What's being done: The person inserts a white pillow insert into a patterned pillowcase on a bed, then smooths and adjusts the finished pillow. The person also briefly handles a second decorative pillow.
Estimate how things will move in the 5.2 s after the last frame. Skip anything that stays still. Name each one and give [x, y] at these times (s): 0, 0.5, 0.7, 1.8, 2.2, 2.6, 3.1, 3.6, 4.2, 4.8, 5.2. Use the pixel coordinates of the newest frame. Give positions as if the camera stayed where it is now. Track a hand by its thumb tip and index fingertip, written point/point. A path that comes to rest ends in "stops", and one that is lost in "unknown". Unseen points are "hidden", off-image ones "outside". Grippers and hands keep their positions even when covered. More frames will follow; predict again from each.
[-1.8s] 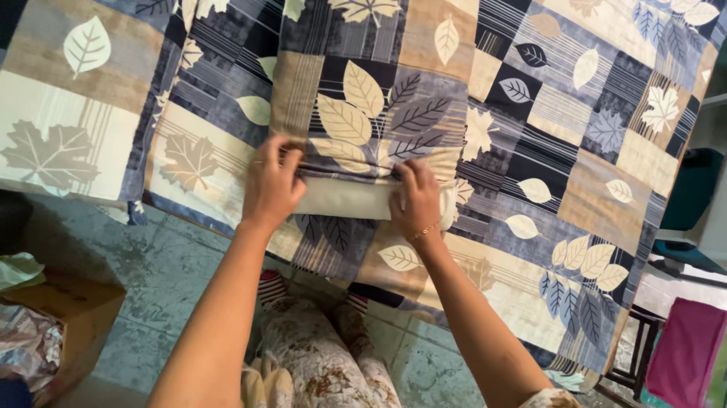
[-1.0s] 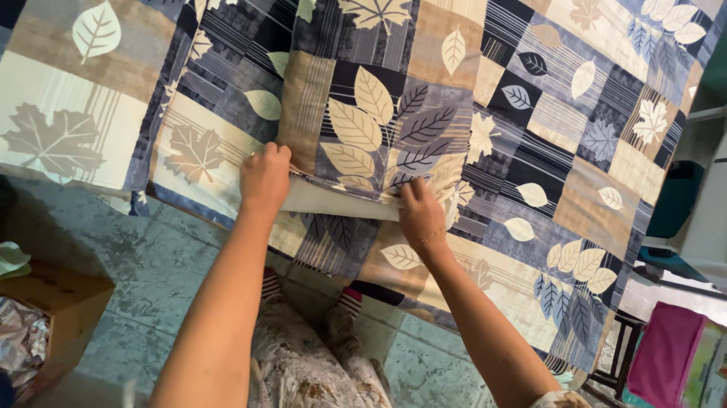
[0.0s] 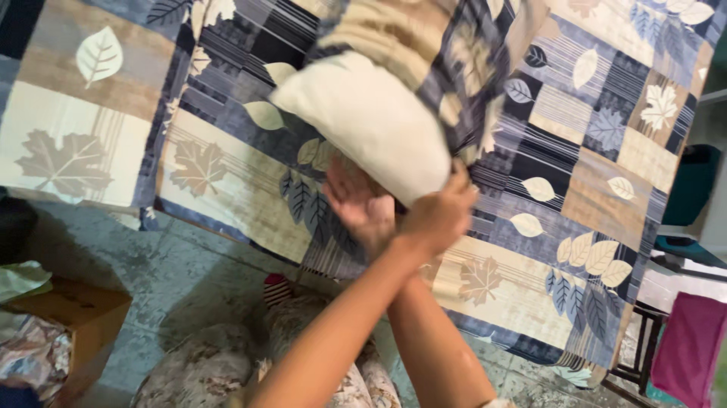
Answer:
leaf-patterned pillow (pillowcase with white insert): [415, 74] [399, 71] [394, 69] [394, 82] [385, 86] [390, 97] [389, 102] [382, 98] [374, 80] [429, 87] [420, 113]
left hand: [469, 210]/[477, 194] [357, 120]/[369, 83] [344, 108]/[372, 70] [289, 112]/[291, 106] [259, 150]/[256, 128] [258, 169]/[260, 166] [226, 146]/[256, 152] [245, 137]/[264, 143] [235, 65]/[260, 62] [473, 278]/[480, 270] [326, 138]/[302, 125]
right hand: [374, 174]/[349, 164] [416, 136]/[426, 116] [417, 120]/[418, 114] [398, 185]/[399, 158] [411, 216]/[421, 198] [426, 229]/[433, 228] [429, 235]/[423, 229] [408, 230]/[408, 229] [428, 194]/[392, 199] [436, 205]/[410, 194] [490, 256]/[470, 245]

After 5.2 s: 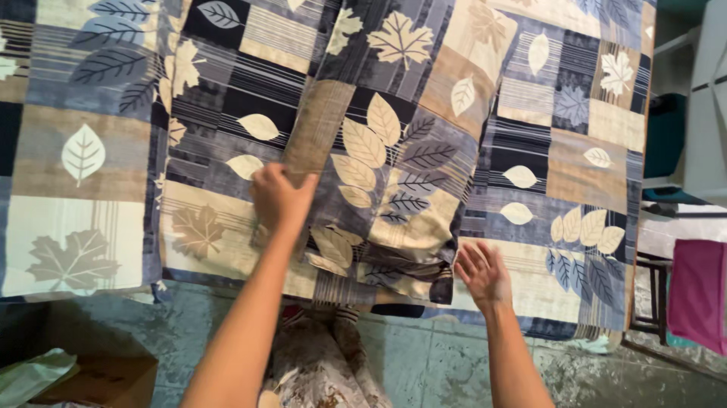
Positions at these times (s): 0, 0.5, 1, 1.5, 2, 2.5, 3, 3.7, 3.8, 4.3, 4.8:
leaf-patterned pillow (pillowcase with white insert): [392, 136] [388, 138] [393, 140] [377, 149] [372, 154] [340, 129] [314, 132] [387, 78] [408, 87] [383, 137] [375, 140]
left hand: [311, 182]/[286, 175] [285, 196]/[262, 178] [375, 216]/[382, 177] [379, 173]/[368, 140] [305, 97]/[289, 109] [330, 65]/[319, 38] [208, 197]/[183, 226] [229, 179]/[239, 163] [229, 160]/[241, 157] [247, 152]/[231, 144] [257, 158]/[234, 148]
right hand: [494, 251]/[474, 244] [461, 238]/[462, 243] [421, 198]/[444, 181] [396, 172]/[415, 144] [455, 149]/[442, 154] [454, 190]/[446, 199] [471, 122]/[463, 132] [587, 46]/[553, 33] [602, 55]/[574, 40] [513, 170]/[501, 173] [520, 168]/[515, 172]

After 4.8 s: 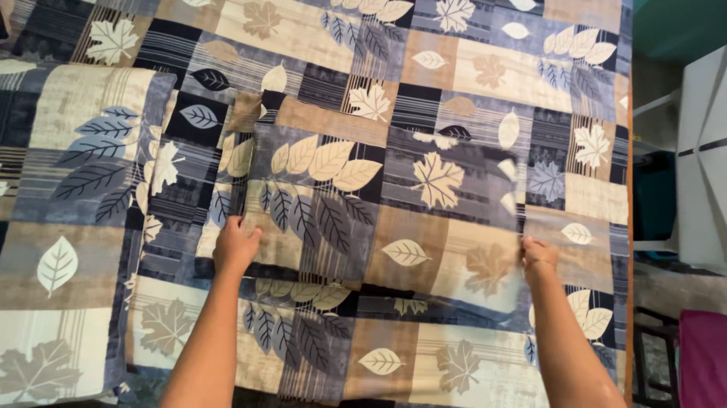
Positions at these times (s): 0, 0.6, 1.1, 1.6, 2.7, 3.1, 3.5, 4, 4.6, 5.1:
leaf-patterned pillow (pillowcase with white insert): [375, 206] [376, 210] [375, 211] [390, 214] [411, 243] [305, 305] [157, 307] [3, 337] outside outside
left hand: [260, 229]/[240, 219] [226, 230]/[227, 228] [312, 242]/[301, 200] [293, 259]/[260, 216] [306, 271]/[305, 252] [306, 323]/[263, 318] outside outside outside outside
right hand: [528, 231]/[523, 235] [354, 262]/[362, 214] [427, 234]/[443, 205] [496, 271]/[519, 312] [459, 214]/[439, 215] [382, 260]/[375, 261] [305, 290]/[274, 281] [143, 292]/[111, 282] [58, 181]/[31, 182] outside/[16, 50]

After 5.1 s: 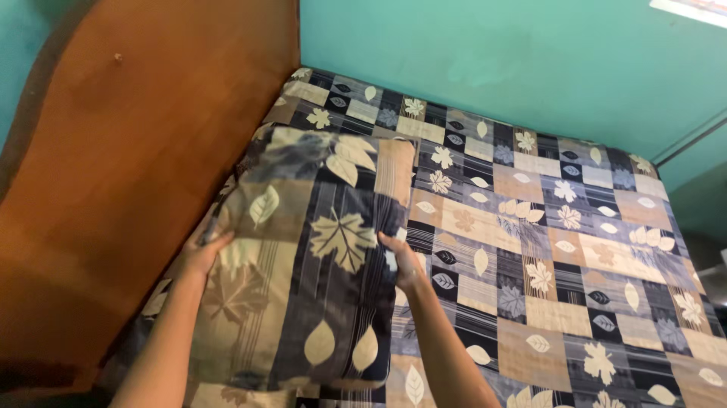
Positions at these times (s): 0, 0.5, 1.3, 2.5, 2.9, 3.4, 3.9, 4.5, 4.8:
leaf-patterned pillow (pillowcase with white insert): [307, 255] [288, 219] [303, 200] [322, 122] [329, 136] stops
pink and black patterned cushion: [276, 205] [276, 205] [276, 205] [276, 205] [276, 205] [300, 202] [347, 206] [409, 228] [409, 228]
left hand: [233, 234]/[219, 222] [206, 181]/[200, 171] [228, 153]/[216, 142] [307, 221]/[279, 178] [304, 225]/[279, 181] [303, 224]/[280, 185] [247, 230]/[228, 231] [296, 265]/[284, 235] [306, 296]/[300, 260]
right hand: [383, 234]/[381, 237] [361, 201]/[360, 193] [364, 180]/[372, 159] [346, 146]/[354, 147] [368, 164]/[391, 162] [310, 199]/[351, 188] [358, 210]/[366, 226] [370, 271]/[404, 277] [376, 319]/[419, 317]

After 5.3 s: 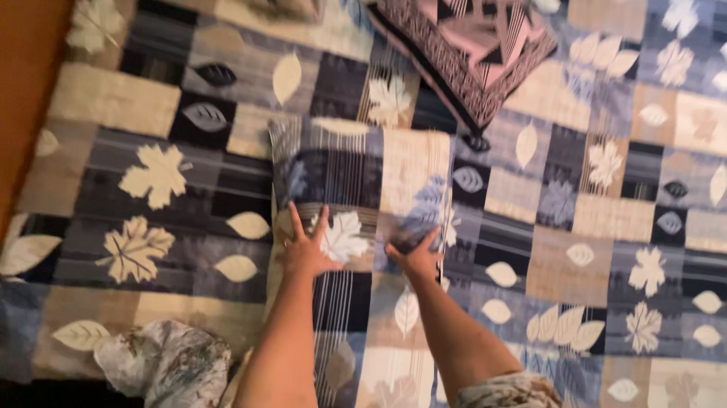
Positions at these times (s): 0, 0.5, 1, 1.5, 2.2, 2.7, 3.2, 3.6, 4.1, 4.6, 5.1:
leaf-patterned pillow: [358, 266] [363, 244] [361, 246] [360, 245] [218, 197] [228, 160] [206, 175] [211, 159] [202, 146] [200, 139] [200, 139]
left hand: [341, 269]/[325, 206] [342, 265]/[320, 204] [350, 250]/[314, 191] [333, 229]/[295, 229] [138, 158]/[116, 151] [152, 202]/[141, 215] [104, 203]/[83, 216] [86, 188]/[79, 208] [175, 218]/[100, 167] [213, 220]/[142, 153] [220, 217]/[189, 134]
right hand: [386, 249]/[442, 228] [387, 249]/[442, 224] [405, 240]/[454, 216] [449, 242]/[435, 255] [323, 195]/[322, 195] [331, 197]/[328, 209] [289, 230]/[304, 230] [305, 165]/[298, 164] [271, 176]/[306, 134] [212, 216]/[242, 147] [258, 218]/[236, 171]

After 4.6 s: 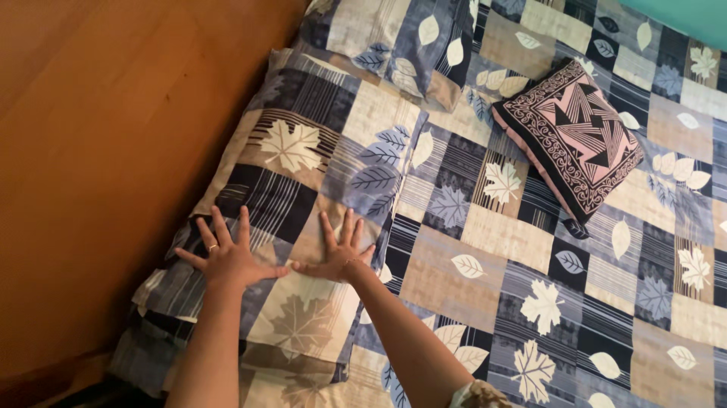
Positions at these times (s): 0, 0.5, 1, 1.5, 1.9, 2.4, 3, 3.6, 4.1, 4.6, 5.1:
pink and black patterned cushion: [570, 136] [570, 136] [570, 136] [570, 136] [570, 136] [579, 135] [531, 195] [551, 228] [505, 255] [527, 263] [506, 263]
left hand: [289, 276]/[242, 207] [292, 273]/[282, 196] [348, 239]/[342, 203] [453, 247]/[459, 216] [496, 218]/[479, 198] [521, 191]/[512, 188] [449, 245]/[446, 231] [402, 250]/[408, 236] [365, 266]/[371, 235] [378, 249]/[381, 247] [391, 278]/[388, 272]
right hand: [292, 272]/[323, 213] [320, 279]/[308, 232] [443, 278]/[449, 237] [519, 292]/[554, 255] [515, 311]/[554, 270] [514, 317]/[549, 278] [595, 231]/[598, 237] [556, 239]/[560, 239] [541, 276]/[485, 270] [568, 275]/[601, 277] [554, 308]/[559, 329]

